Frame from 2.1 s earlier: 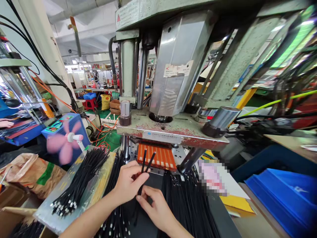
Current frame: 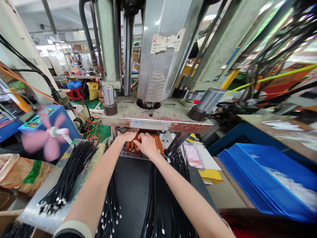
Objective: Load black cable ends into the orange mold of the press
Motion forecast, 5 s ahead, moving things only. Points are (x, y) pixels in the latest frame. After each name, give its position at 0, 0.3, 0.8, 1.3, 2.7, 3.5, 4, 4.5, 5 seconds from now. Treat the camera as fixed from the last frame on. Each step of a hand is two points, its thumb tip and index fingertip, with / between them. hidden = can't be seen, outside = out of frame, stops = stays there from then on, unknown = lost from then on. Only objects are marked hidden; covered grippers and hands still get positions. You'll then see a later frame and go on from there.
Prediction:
pair of black cables: hidden hidden hidden (154, 170) (141, 145) (148, 141) stops
pair of black cables: hidden hidden hidden hidden hidden (155, 175) (162, 151) (156, 140) (153, 145)
left hand: (138, 129)/(138, 129) (114, 150)/(111, 148) (122, 153)/(123, 153) (165, 148)/(162, 147) (146, 130)/(143, 130) (148, 162)/(147, 166) (166, 142)/(168, 143) (146, 163)/(153, 151) (153, 130)/(152, 128)
right hand: (137, 142)/(140, 141) (164, 164)/(169, 168) (157, 169)/(155, 167) (151, 163)/(149, 166) (142, 140)/(143, 140) (152, 173)/(154, 179) (148, 153)/(148, 157) (150, 137)/(147, 139) (150, 142)/(150, 142)

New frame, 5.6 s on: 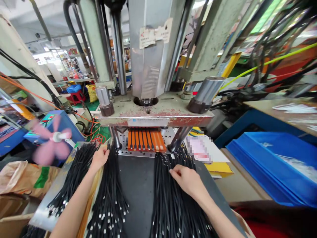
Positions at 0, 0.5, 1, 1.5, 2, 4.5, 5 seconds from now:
pair of black cables: hidden (145, 157) (156, 153) (160, 145) (159, 136) (162, 137) (162, 137)
left hand: (107, 150)/(107, 154) (143, 158)/(140, 167) (163, 153)/(161, 154) (169, 137)/(168, 139) (158, 142)/(158, 138) unknown
right hand: (172, 170)/(174, 176) (157, 167)/(156, 170) (152, 167)/(152, 172) (153, 160)/(156, 166) (158, 129)/(159, 135) unknown

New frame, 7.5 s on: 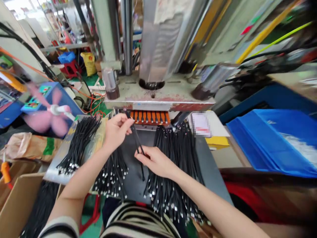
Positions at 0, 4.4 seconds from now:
left hand: (133, 121)/(128, 126) (140, 103)/(139, 101)
right hand: (137, 155)/(140, 161) (155, 102)/(156, 102)

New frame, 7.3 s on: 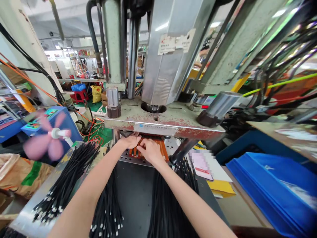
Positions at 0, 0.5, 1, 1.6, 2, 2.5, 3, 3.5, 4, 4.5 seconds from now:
pair of black cables: hidden hidden hidden (157, 172) (152, 139) (149, 144) (145, 144) stops
pair of black cables: hidden hidden hidden hidden hidden hidden hidden hidden (155, 176) (163, 158)
right hand: (139, 143)/(141, 144) (170, 169)/(174, 175) (167, 174)/(170, 181) (146, 174)/(145, 177) (144, 140)/(145, 145) (148, 141)/(145, 140) (159, 153)/(159, 153) (167, 177)/(171, 184) (156, 169)/(157, 180) (149, 178)/(146, 177)

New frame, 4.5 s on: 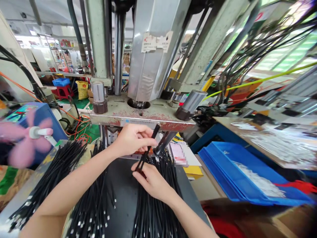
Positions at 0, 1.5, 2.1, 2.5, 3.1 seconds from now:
pair of black cables: (147, 151) (140, 139) stops
pair of black cables: hidden hidden hidden (136, 159) (152, 141)
left hand: (161, 143)/(152, 141) (123, 138)/(123, 135) (110, 154)/(107, 154) (141, 152)/(143, 153) (171, 132)/(170, 130)
right hand: (135, 170)/(132, 170) (151, 153)/(153, 157) (154, 166)/(154, 169) (148, 163)/(144, 169) (147, 147)/(149, 152)

